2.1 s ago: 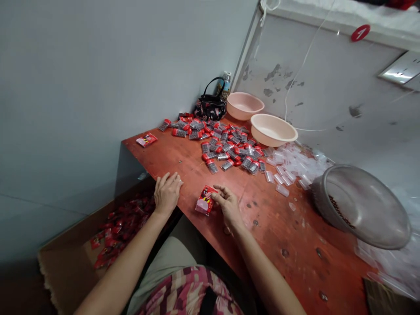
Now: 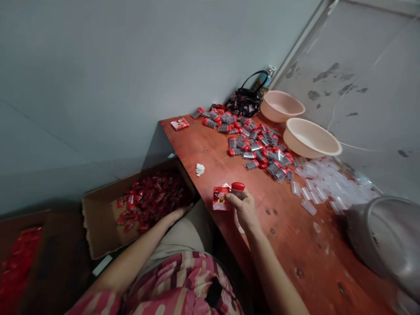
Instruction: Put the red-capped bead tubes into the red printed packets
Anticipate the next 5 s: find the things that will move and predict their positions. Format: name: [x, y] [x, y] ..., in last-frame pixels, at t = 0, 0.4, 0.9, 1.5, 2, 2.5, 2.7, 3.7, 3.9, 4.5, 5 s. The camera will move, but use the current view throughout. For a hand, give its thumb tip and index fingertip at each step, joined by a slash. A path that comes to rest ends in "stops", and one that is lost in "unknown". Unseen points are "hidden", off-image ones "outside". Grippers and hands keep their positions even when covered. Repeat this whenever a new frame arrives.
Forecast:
red printed packet: [221, 199] [219, 201] [218, 203] [222, 194] [228, 194] [237, 199] [237, 197] [243, 202] [245, 203] [235, 194] [237, 196]
red-capped bead tube: [238, 192] [235, 192] [236, 195] [239, 218] [242, 216] [242, 216] [244, 215] [269, 208] [269, 206] [249, 218] [252, 217]
right hand: [230, 194]/[234, 190] [226, 195]/[229, 191] [227, 199]/[228, 194] [238, 227]/[237, 215] [239, 226]/[241, 215] [239, 223]/[241, 214] [240, 223]/[244, 214] [256, 211]/[260, 206] [253, 206]/[259, 202] [245, 226]/[246, 215] [247, 224]/[249, 215]

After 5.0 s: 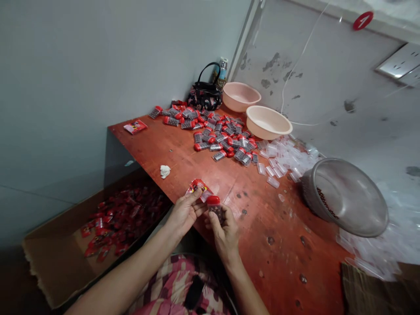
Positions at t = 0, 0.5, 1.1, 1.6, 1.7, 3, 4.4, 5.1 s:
red printed packet: hidden hidden hidden hidden hidden [196, 190] [184, 188] [188, 186]
red-capped bead tube: [220, 156] [220, 156] [220, 156] [220, 156] [220, 156] [220, 156] [219, 152] [201, 200]
left hand: [201, 191]/[203, 191] [208, 196]/[209, 193] [212, 199]/[213, 201] [209, 199]/[212, 203] [210, 203]/[212, 210] [195, 197]/[197, 186] [184, 187]/[184, 188] [189, 184]/[190, 185]
right hand: [213, 214]/[215, 205] [211, 213]/[215, 204] [212, 212]/[220, 207] [210, 212]/[217, 208] [211, 211]/[217, 211] [209, 201]/[209, 205] [215, 152]/[225, 150] [200, 208]/[203, 198]

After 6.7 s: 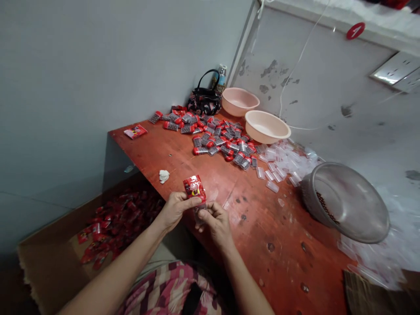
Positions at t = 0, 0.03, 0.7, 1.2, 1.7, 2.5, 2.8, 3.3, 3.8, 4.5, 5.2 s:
red printed packet: [195, 190] [195, 190] [197, 190] [191, 193] [198, 201] hidden hidden hidden hidden hidden hidden
red printed packet: hidden hidden hidden hidden hidden [195, 196] [196, 197] [197, 198] [200, 198] [183, 188] [201, 203]
red-capped bead tube: hidden hidden hidden hidden hidden hidden hidden hidden hidden [220, 158] [223, 182]
left hand: [200, 200]/[201, 205] [200, 200]/[201, 204] [202, 200]/[203, 204] [196, 198]/[196, 202] [201, 211]/[204, 215] [191, 204]/[193, 191] [194, 196]/[198, 191] [195, 197]/[198, 191] [197, 196]/[200, 196] [183, 190]/[182, 185] [202, 204]/[205, 208]
right hand: [201, 211]/[201, 211] [201, 211]/[201, 210] [203, 210]/[203, 209] [203, 216]/[205, 209] [205, 217]/[207, 213] [204, 207]/[204, 212] [205, 202]/[204, 205] [207, 201]/[206, 202] [201, 191]/[203, 184] [224, 161]/[218, 154] [208, 198]/[209, 192]

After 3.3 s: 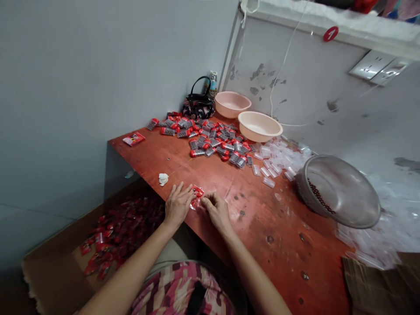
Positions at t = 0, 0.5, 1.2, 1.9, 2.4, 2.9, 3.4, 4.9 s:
red printed packet: [196, 197] [199, 196] [182, 188] [199, 200] [184, 195] [184, 191] [189, 191] [198, 191]
red-capped bead tube: hidden hidden [216, 158] [219, 180] [216, 178] [196, 205] [199, 205] [202, 205]
left hand: [194, 196]/[197, 191] [195, 195]/[199, 194] [182, 190]/[181, 186] [201, 202]/[204, 206] [184, 196]/[184, 196] [185, 192]/[185, 190] [189, 191]/[189, 190] [200, 200]/[205, 205]
right hand: [206, 199]/[204, 200] [199, 189]/[201, 183] [220, 160]/[215, 154] [206, 195]/[207, 190] [215, 182]/[220, 175] [197, 216]/[196, 214] [201, 214]/[201, 213] [203, 210]/[205, 212]

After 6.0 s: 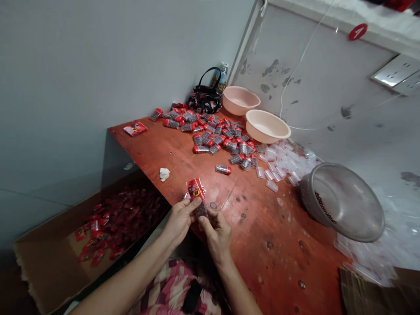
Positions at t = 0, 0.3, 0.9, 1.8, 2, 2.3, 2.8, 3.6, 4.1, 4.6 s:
red printed packet: [196, 193] [198, 198] [136, 194] hidden hidden hidden hidden hidden hidden hidden
red printed packet: hidden hidden [196, 194] [198, 197] [200, 195] [196, 200] [189, 193] [189, 187] [197, 188] [201, 191]
red-capped bead tube: [200, 209] [201, 210] [138, 195] hidden hidden hidden hidden hidden hidden hidden
red-capped bead tube: [223, 169] [223, 169] [223, 169] [223, 169] [223, 169] [223, 169] [221, 167] [199, 204] [202, 204] [205, 206]
left hand: [200, 199]/[202, 202] [202, 208]/[207, 214] [150, 206]/[165, 205] [195, 197]/[199, 191] [197, 199]/[201, 190] [196, 200]/[199, 203] [189, 192]/[188, 196] [188, 187]/[189, 187] [200, 194]/[201, 194] [204, 199]/[205, 204]
right hand: [204, 218]/[206, 212] [205, 215]/[209, 214] [196, 208]/[200, 211] [208, 201]/[206, 203] [206, 193]/[209, 187] [199, 194]/[200, 187] [219, 166]/[227, 163] [199, 212]/[200, 204] [202, 210]/[202, 204] [205, 206]/[207, 204]

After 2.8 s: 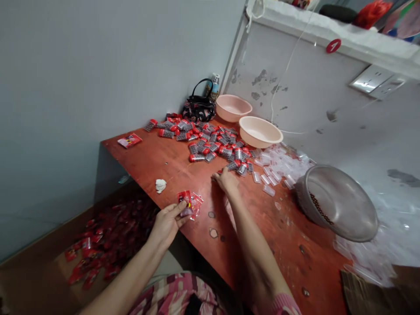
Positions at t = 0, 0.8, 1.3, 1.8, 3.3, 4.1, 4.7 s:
red printed packet: [186, 204] [186, 198] [194, 199] [198, 202] hidden hidden hidden
red printed packet: hidden hidden hidden hidden [197, 205] [184, 201] [186, 197]
red-capped bead tube: [217, 175] [196, 215] [200, 215] [203, 217] hidden hidden hidden
red-capped bead tube: hidden hidden hidden hidden hidden [243, 167] [198, 212]
left hand: [186, 204]/[186, 208] [185, 198]/[186, 198] [197, 205]/[198, 205] [201, 210]/[202, 215] [194, 209]/[191, 195] [184, 203]/[185, 202] [187, 197]/[187, 198]
right hand: [215, 174]/[223, 170] [196, 224]/[198, 215] [200, 221]/[200, 215] [203, 217]/[205, 214] [202, 202]/[204, 193] [240, 169]/[245, 170] [200, 222]/[201, 221]

